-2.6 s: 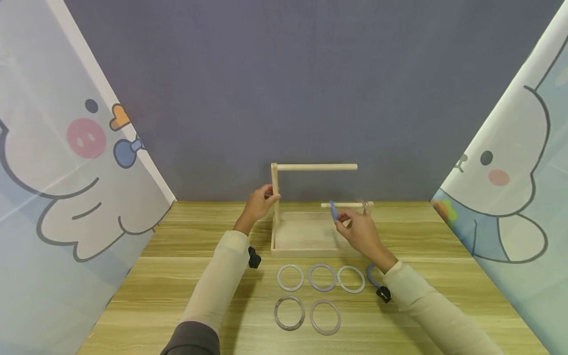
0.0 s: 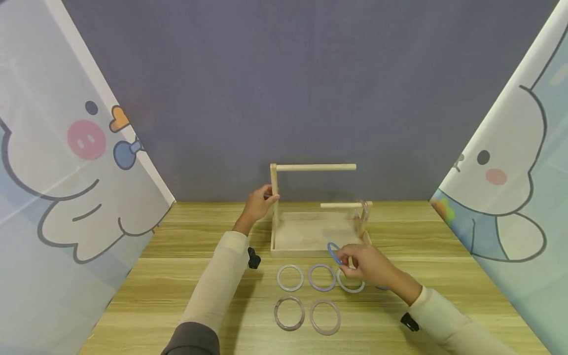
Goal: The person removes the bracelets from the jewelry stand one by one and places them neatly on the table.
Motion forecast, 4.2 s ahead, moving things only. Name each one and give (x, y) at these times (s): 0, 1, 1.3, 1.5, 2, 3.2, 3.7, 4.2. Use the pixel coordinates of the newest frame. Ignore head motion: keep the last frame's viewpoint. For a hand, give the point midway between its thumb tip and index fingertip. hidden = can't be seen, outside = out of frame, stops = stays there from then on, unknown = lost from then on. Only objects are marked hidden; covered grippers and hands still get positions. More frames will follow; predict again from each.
blue bangle bracelet: (337, 255) (347, 286) (351, 295) (354, 300) (358, 307) (359, 308) (362, 313) (364, 314)
right hand: (341, 271) (352, 307) (359, 316) (361, 322) (362, 328) (365, 334) (370, 339) (364, 323)

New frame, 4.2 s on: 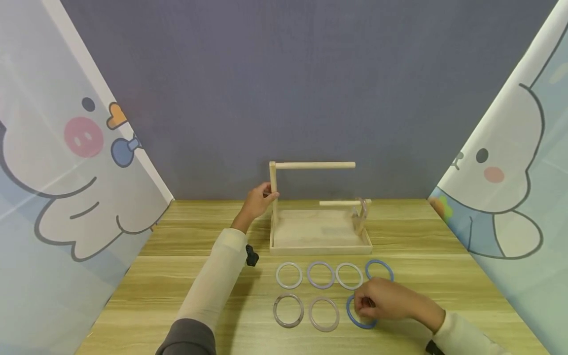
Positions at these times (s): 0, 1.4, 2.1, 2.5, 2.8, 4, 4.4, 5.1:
left hand: (276, 190) (275, 200) (276, 207) stops
right hand: (362, 321) (373, 243) (371, 216) (369, 214) (369, 214) (369, 212) (365, 212) (359, 213)

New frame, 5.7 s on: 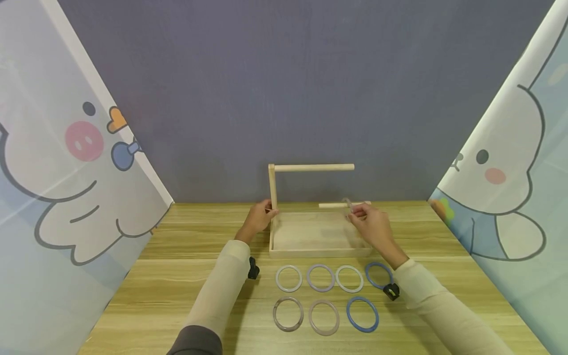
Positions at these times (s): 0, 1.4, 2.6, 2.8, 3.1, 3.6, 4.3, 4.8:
translucent gray-brown bangle bracelet: (349, 211) (340, 213) (330, 212) (328, 213) (324, 213) (321, 215) (332, 228) (342, 241)
right hand: (352, 216) (344, 220) (334, 219) (331, 220) (327, 221) (325, 224) (335, 241) (345, 255)

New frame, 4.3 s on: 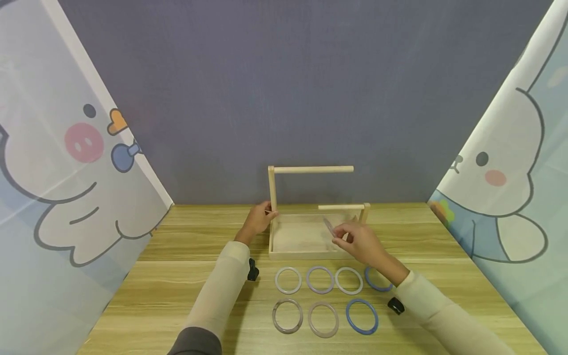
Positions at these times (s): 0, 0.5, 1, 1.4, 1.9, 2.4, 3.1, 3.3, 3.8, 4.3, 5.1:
translucent gray-brown bangle bracelet: (331, 230) (341, 242) (349, 253) (359, 262) (368, 280) (382, 295) (385, 304) (386, 306) (392, 312) stops
right hand: (334, 243) (344, 256) (351, 268) (362, 280) (372, 299) (383, 315) (390, 326) (391, 329) (399, 341) (401, 338) (395, 335)

